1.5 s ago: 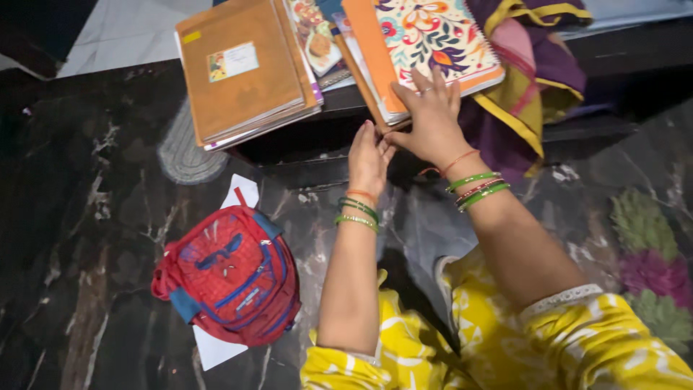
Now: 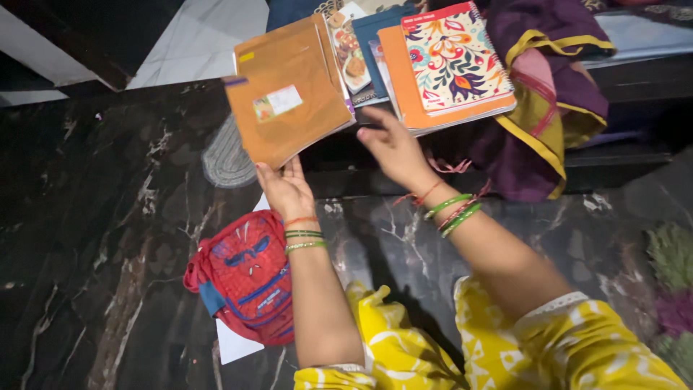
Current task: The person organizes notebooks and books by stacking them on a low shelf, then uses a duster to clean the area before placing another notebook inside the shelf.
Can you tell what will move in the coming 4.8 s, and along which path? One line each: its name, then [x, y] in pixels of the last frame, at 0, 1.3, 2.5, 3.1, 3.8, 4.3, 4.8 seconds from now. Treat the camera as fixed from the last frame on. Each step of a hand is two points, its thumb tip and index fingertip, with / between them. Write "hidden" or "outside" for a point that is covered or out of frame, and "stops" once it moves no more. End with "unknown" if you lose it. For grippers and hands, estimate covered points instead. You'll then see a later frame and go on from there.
brown notebook with blue tab: [288, 100] [285, 91] [291, 78] [291, 78] [291, 78] [291, 78] hidden
brown notebook with yellow tab: hidden hidden hidden hidden [411, 108] [405, 95] [273, 96]
thick orange notebook: [405, 81] [405, 81] [405, 81] [405, 81] [413, 77] [421, 71] [403, 92]
left hand: [255, 166]/[257, 152] [300, 148]/[286, 141] [398, 132]/[413, 127] [402, 130]/[412, 119] [414, 132]/[424, 129] [393, 133]/[398, 123] [255, 151]/[254, 134]
right hand: [364, 136]/[366, 114] [351, 131]/[353, 129] [419, 143]/[435, 104] [418, 148]/[438, 99] [422, 131]/[443, 92] [423, 124]/[447, 91] [375, 124]/[381, 97]

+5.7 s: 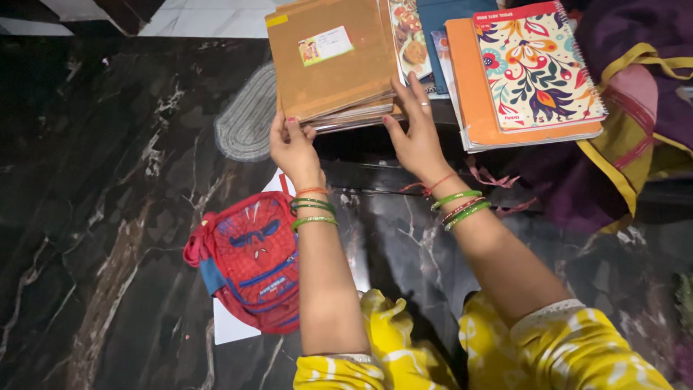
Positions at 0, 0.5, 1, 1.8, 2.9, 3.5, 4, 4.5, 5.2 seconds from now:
brown notebook with yellow tab: [330, 56] [324, 56] [370, 29] [370, 29] [370, 29] hidden hidden hidden hidden
book with portrait cover: [443, 60] [443, 60] [443, 60] [432, 57] [349, 76] [341, 57] [334, 58] [342, 52] [369, 44]
left hand: [291, 118]/[283, 105] [284, 125]/[270, 112] [357, 128]/[305, 122] [439, 117]/[456, 113] [303, 127]/[292, 123] [300, 119]/[274, 105] [302, 115]/[258, 113] [309, 120]/[266, 109] [396, 139]/[341, 125]
right hand: [388, 119]/[394, 81] [373, 128]/[381, 91] [423, 119]/[436, 78] [475, 144]/[519, 94] [454, 135]/[445, 104] [395, 114]/[389, 88] [365, 140]/[374, 98] [372, 135]/[387, 86] [441, 126]/[450, 92]

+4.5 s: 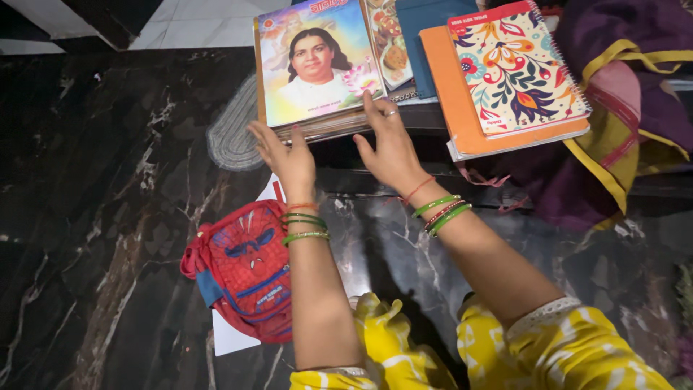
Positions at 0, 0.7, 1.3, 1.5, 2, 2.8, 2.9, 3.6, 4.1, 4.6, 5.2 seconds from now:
book with portrait cover: [318, 61] [341, 53] stops
orange notebook with white label: hidden hidden hidden hidden hidden [486, 159] [478, 114] [473, 97] [537, 64] [512, 52] [339, 73]
thick orange notebook: [450, 92] [450, 92] [455, 76] [456, 75] [453, 87] [466, 80] [478, 62] [478, 74] [569, 33] [603, 35] [587, 36]
floral spiral notebook: [516, 69] [516, 69] [516, 69] [516, 69] [512, 73] [525, 69] [536, 66] [536, 60] hidden hidden hidden
left hand: [295, 128]/[251, 119] [382, 142]/[327, 131] [457, 125]/[461, 117] [458, 125]/[457, 113] [451, 140]/[437, 119] [437, 131]/[432, 115] [454, 135]/[448, 123] [493, 132]/[485, 115] [493, 123]/[474, 97] [439, 98]/[439, 81] [314, 118]/[312, 105]
right hand: [357, 139]/[368, 90] [424, 127]/[431, 92] [475, 134]/[491, 107] [471, 134]/[490, 106] [455, 134]/[483, 100] [486, 133]/[478, 93] [500, 117]/[506, 77] [509, 130]/[512, 85] [568, 79]/[584, 53] [600, 56]/[624, 45] [586, 64]/[605, 52]

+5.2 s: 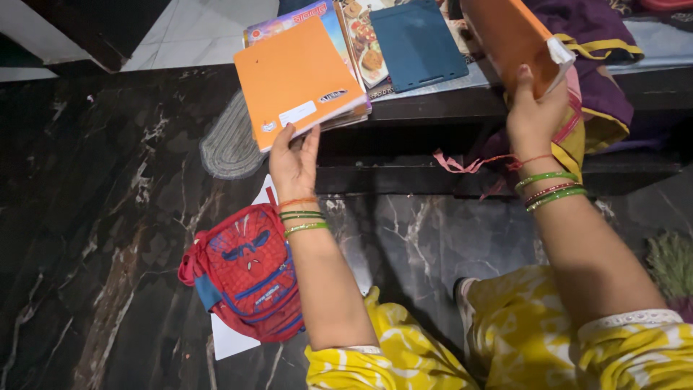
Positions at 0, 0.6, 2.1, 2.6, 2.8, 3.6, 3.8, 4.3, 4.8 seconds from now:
orange notebook with white label: [298, 82] [288, 69] [208, 82] [208, 82] [208, 82] hidden hidden hidden hidden
thick orange notebook: [514, 43] [479, 45] [317, 171] [273, 146] [260, 119] [249, 108] [244, 110] [254, 84] [254, 84]
floral spiral notebook: hidden hidden [355, 115] [311, 82] [310, 93] [298, 82] [295, 83] [301, 62] [301, 62]
left hand: [289, 128]/[287, 116] [285, 121]/[250, 119] [308, 165]/[318, 132] [241, 162]/[265, 130] [265, 159]/[258, 145] [266, 152]/[259, 152] [265, 151]/[254, 145] [301, 153]/[259, 138] [318, 149]/[275, 129]
right hand: [524, 68]/[539, 57] [496, 81]/[514, 66] [440, 135]/[432, 112] [360, 123]/[359, 97] [348, 114]/[357, 99] [358, 117]/[363, 114] [354, 118]/[358, 114] [343, 137]/[336, 120] [340, 165]/[335, 126]

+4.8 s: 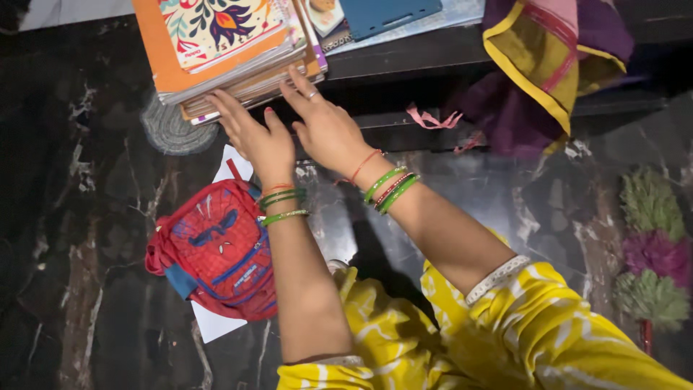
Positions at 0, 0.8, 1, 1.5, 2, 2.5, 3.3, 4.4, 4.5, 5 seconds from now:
purple cloth with yellow border: [552, 65] [565, 42] [462, 68] [409, 179] [371, 154] [541, 108] [623, 238] [431, 212] stops
flat red plastic strip: hidden outside outside outside [558, 4] [495, 24] stops
green and pink duster: [653, 255] [653, 255] [653, 255] [653, 255] [653, 255] [653, 255] [661, 279] [597, 196] [557, 190] [152, 277]
left hand: [270, 110]/[212, 93] [448, 110]/[407, 63] [413, 78]/[387, 62] [372, 131]/[347, 145] [345, 147]/[329, 131] [516, 138]/[514, 115] [613, 299]/[643, 280] [398, 232]/[398, 217] [406, 240]/[411, 226] [199, 211]/[221, 190]
right hand: [298, 127]/[283, 81] [509, 42]/[512, 31] [430, 183]/[417, 172] [535, 41]/[575, 5] [557, 28]/[562, 23] [508, 121]/[513, 101] [574, 277]/[581, 289] [567, 285]/[564, 263] [542, 269]/[536, 244] [287, 279]/[249, 245]

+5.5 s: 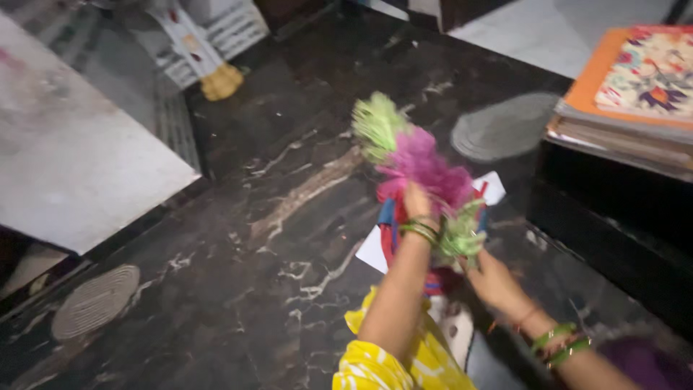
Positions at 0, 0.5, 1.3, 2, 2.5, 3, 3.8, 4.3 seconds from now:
green and pink duster: [424, 173] [476, 157] [566, 170] [538, 178] [536, 185] [568, 214] [595, 222] [588, 233]
left hand: [411, 177]/[428, 188] [456, 174]/[462, 164] [518, 171]/[531, 156] [519, 176]/[524, 211] [530, 199]/[522, 183] [532, 169]/[528, 162] [545, 157]/[551, 172] [552, 182]/[546, 195]
right hand: [464, 264]/[468, 251] [491, 254]/[486, 248] [537, 268]/[530, 294] [535, 293]/[535, 299] [516, 294]/[512, 289] [535, 286]/[529, 283] [553, 294]/[561, 285] [536, 307]/[552, 284]

